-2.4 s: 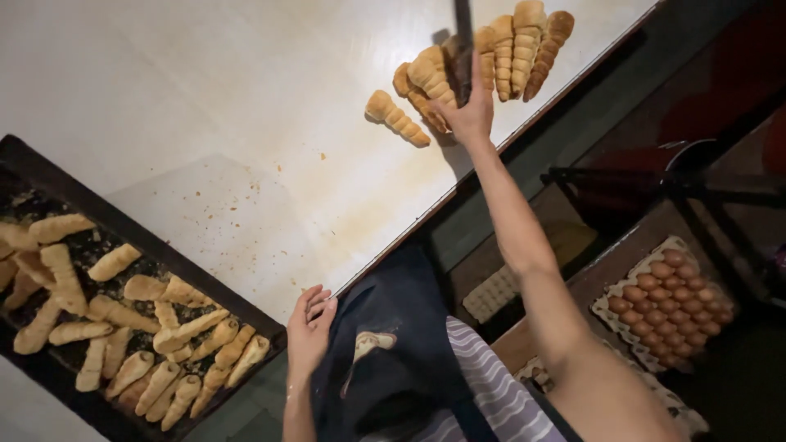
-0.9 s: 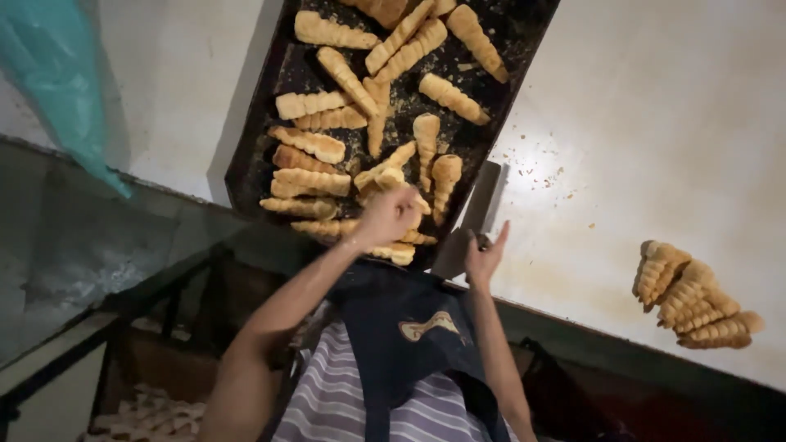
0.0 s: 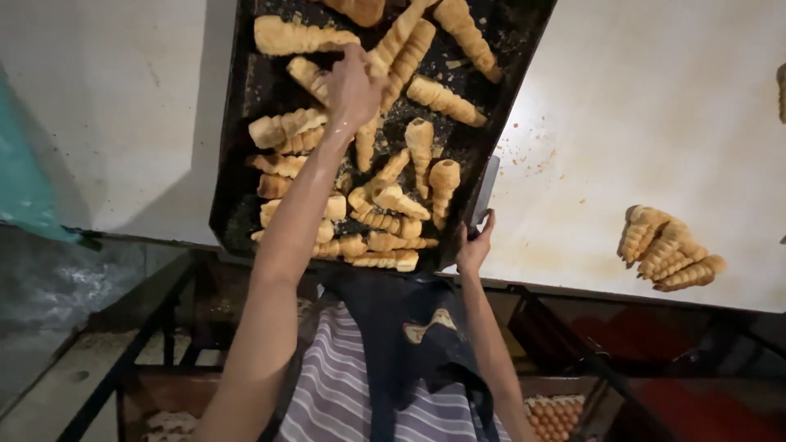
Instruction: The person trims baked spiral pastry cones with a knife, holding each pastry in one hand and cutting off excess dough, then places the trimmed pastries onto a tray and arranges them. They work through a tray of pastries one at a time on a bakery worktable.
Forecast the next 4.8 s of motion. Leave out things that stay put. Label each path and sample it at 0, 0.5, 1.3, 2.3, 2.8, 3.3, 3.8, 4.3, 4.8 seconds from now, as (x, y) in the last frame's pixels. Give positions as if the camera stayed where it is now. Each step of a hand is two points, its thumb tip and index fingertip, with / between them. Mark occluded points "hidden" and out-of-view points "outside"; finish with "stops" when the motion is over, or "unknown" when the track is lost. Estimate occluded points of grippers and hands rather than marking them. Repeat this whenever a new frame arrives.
knife with dark handle: (483, 196) (475, 198) (479, 192) (483, 186) (486, 184) (485, 183) (483, 184) (402, 233) (478, 183)
spiral pastry cone: (301, 37) (301, 37) (301, 37) (301, 37) (301, 37) (324, 34) (342, 125) (418, 179) (416, 233)
spiral pastry cone: (395, 39) (362, 57) (365, 51) stops
spiral pastry cone: (312, 80) (312, 80) (312, 80) (334, 105) (326, 81) (326, 96) stops
left hand: (385, 80)/(364, 65) (371, 84)/(341, 68) (309, 89)/(274, 83) (346, 111)/(332, 95) (325, 84)/(268, 85) (306, 43)/outside (317, 126)/(354, 127) (369, 207)/(383, 217) (392, 230)/(425, 225)
right hand: (462, 224)/(494, 209) (456, 222)/(487, 206) (458, 221)/(488, 204) (463, 214)/(492, 197) (465, 213)/(496, 197) (466, 213)/(495, 197) (465, 210)/(493, 194) (444, 264)/(446, 235) (474, 233)/(487, 202)

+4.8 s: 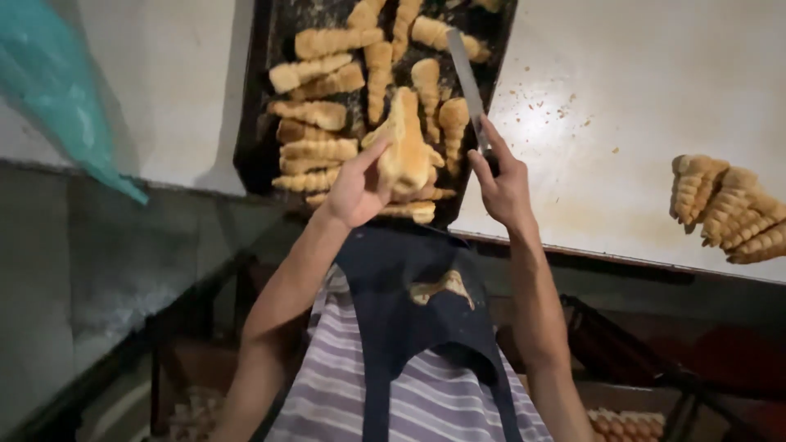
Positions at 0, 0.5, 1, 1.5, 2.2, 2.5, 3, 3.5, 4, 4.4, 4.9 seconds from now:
knife with dark handle: (472, 98) (489, 101) (594, 119) (637, 193) (645, 135) (569, 161) (591, 143) (523, 197) (506, 168) (508, 170) (517, 167)
spiral pastry cone: (405, 141) (420, 114) (446, 136) (576, 219) (636, 187) (656, 176) stops
spiral pastry cone: (311, 113) (311, 113) (311, 113) (311, 113) (311, 113) (311, 113) (311, 113) (311, 113) (311, 113) (311, 113) (319, 91)
left hand: (380, 136)/(416, 139) (374, 103)/(441, 95) (402, 123)/(468, 130) (524, 202)/(535, 226) (443, 218)/(459, 221) (425, 216)/(443, 216) (399, 205)/(416, 206) (339, 182)/(337, 176) (399, 166)/(393, 143) (455, 125)/(452, 85) (339, 112)/(332, 78)
right hand: (471, 155)/(482, 119) (479, 166)/(498, 126) (498, 193)/(576, 144) (554, 231)/(623, 206) (629, 155)/(645, 136) (548, 190)/(566, 175) (565, 169)/(588, 155) (503, 221)/(527, 207) (487, 197)/(512, 179) (491, 199)/(518, 181) (496, 194)/(523, 178)

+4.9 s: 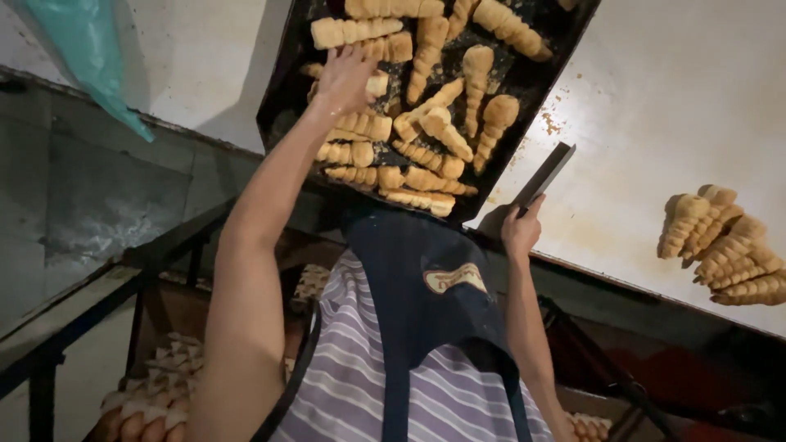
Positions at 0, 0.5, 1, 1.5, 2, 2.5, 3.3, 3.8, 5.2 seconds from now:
knife with dark handle: (543, 180) (538, 174) (536, 172) (539, 171) hidden hidden hidden (628, 192) (504, 160)
spiral pastry cone: (356, 81) (383, 67) (409, 96) (388, 91) (555, 207) (647, 219) (678, 200) (683, 183) (683, 183)
left hand: (370, 100)/(368, 61) (363, 29)/(385, 27) (398, 58)/(409, 52) (349, 40)/(404, 48) (567, 253)/(566, 207) (658, 261)/(709, 190) (582, 240)/(576, 198) (411, 186)/(403, 170) (344, 132)/(348, 121)
right hand: (516, 205)/(547, 192) (512, 202)/(543, 188) (511, 199)/(541, 184) (513, 199)/(543, 184) (509, 191)/(534, 176) (507, 195)/(520, 183) (660, 219)/(692, 219) (613, 188)/(669, 179) (460, 180)/(500, 163)

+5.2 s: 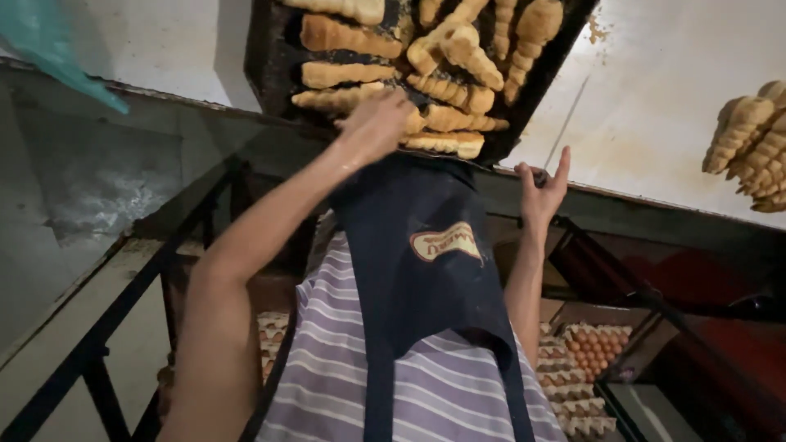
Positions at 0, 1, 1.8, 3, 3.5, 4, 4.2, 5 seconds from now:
knife with dark handle: (562, 133) (564, 137) (564, 136) (565, 113) (590, 101) stops
spiral pastry cone: (473, 58) (455, 81) (416, 58) (360, 36) stops
left hand: (402, 128)/(406, 115) (435, 55)/(427, 65) (410, 48)/(404, 76) (534, 94)/(532, 81) (726, 63)/(725, 47) outside (770, 54)/(771, 43) (773, 61)/(775, 48)
right hand: (522, 167)/(569, 148) (532, 171)/(579, 152) (532, 171)/(577, 152) (550, 147)/(592, 129) (744, 76)/(771, 58) outside outside outside

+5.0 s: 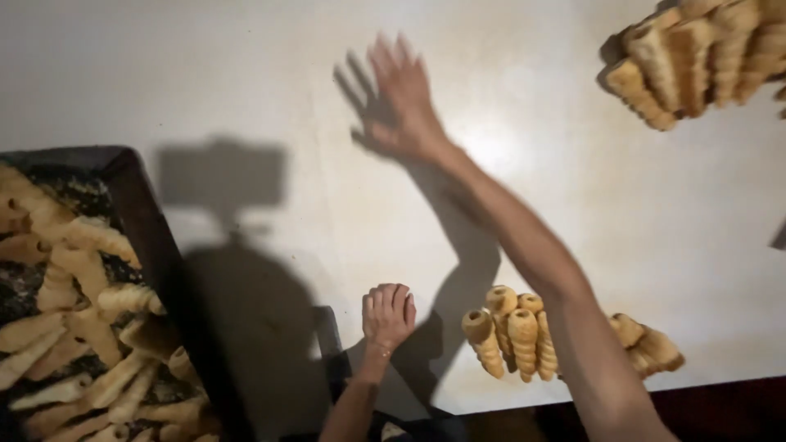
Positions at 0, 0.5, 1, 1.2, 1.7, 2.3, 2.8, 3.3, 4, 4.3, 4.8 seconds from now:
knife with dark handle: (329, 346) (329, 346) outside outside outside outside outside outside (325, 433) (330, 409) (363, 312)
left hand: (410, 295)/(404, 286) (385, 330)/(382, 306) outside outside outside outside outside outside outside outside outside
right hand: (360, 129)/(374, 54) (376, 383)/(400, 344) (376, 422)/(427, 388) (374, 386)/(423, 362) (448, 436)/(446, 394) outside outside outside outside/(339, 433) (350, 433)/(359, 404) (394, 336)/(400, 330)

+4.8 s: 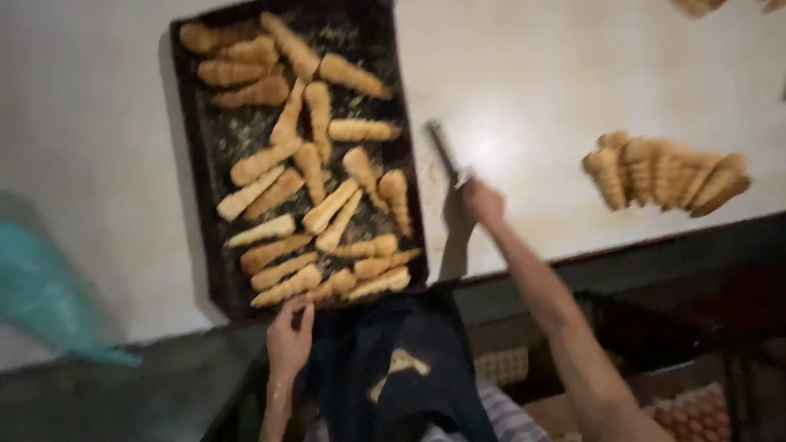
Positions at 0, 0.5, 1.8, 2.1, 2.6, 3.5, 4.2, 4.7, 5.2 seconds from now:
knife with dark handle: (447, 157) (445, 180) (464, 220) (460, 220) (441, 206) (373, 244) (388, 269) (507, 219) (620, 213)
spiral pastry cone: (290, 45) hidden hidden (102, 96) (99, 324) (255, 327) (257, 338) (537, 344) (642, 245)
left hand: (310, 309)/(304, 302) (303, 267)/(299, 258) unknown
right hand: (470, 185)/(473, 184) (443, 206)/(446, 196) (452, 248)/(463, 241) (447, 245)/(457, 238) (436, 246)/(447, 229) (356, 295)/(382, 244) (400, 297)/(401, 271) (484, 289)/(497, 258) (546, 271)/(590, 238)

